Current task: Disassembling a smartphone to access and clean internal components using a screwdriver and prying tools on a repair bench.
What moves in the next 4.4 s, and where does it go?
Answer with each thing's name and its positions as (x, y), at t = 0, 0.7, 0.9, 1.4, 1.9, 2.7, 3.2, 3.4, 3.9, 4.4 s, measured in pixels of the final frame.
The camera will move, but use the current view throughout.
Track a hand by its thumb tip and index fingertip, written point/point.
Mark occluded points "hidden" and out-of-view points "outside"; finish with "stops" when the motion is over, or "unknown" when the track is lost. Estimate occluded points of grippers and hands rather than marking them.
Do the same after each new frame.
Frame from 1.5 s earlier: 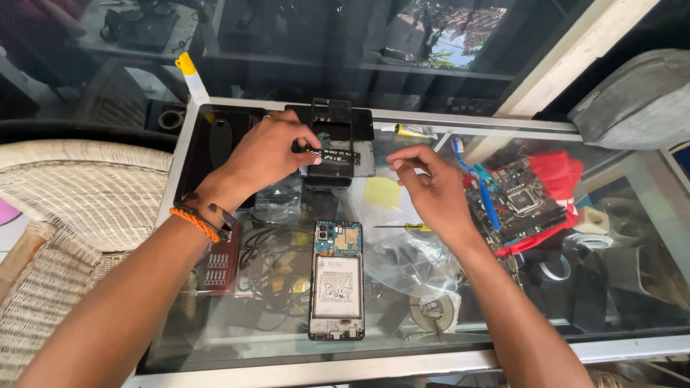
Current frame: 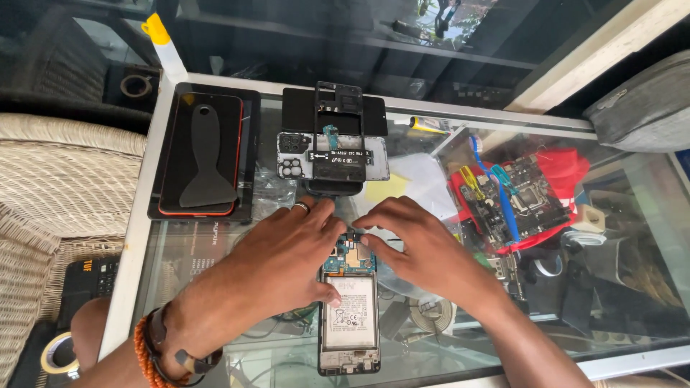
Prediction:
small blue phone motherboard: (349, 255) (349, 255) (349, 255) (352, 255) (354, 247) (367, 216) (345, 145) (347, 100) (346, 92) (344, 98)
left hand: (332, 305)/(326, 235) (333, 291)/(326, 235) (328, 262)/(340, 231) (327, 266)/(350, 233) (331, 275)/(350, 237) (354, 238)/(358, 191) (339, 173)/(331, 121) (337, 117)/(334, 79) (337, 106)/(335, 75) (338, 113)/(335, 79)
right hand: (366, 237)/(356, 234) (363, 241)/(356, 236) (362, 243)/(354, 238) (364, 263)/(352, 243) (364, 255)/(356, 237) (382, 220)/(384, 193) (426, 177)/(419, 164) (426, 174)/(420, 165) (431, 172)/(423, 165) (430, 178)/(421, 169)

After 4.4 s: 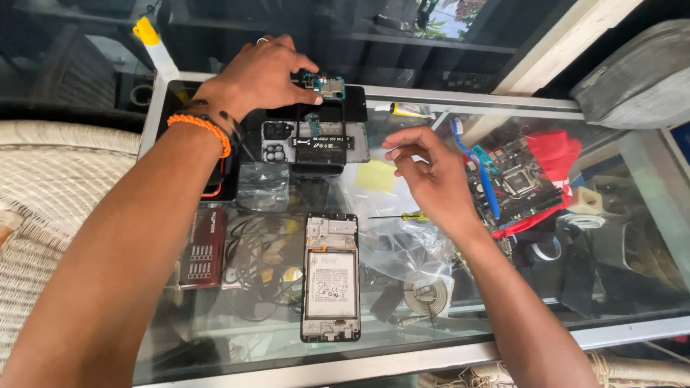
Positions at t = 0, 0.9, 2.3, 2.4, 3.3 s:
left hand: (318, 101)/(316, 70) (318, 342)/(313, 245) (321, 343)/(304, 239) (319, 345)/(308, 236) (316, 344)/(311, 244)
right hand: (401, 155)/(391, 145) (323, 256)/(322, 247) (319, 248)/(321, 248) (319, 247)/(320, 248) (377, 232)/(368, 227)

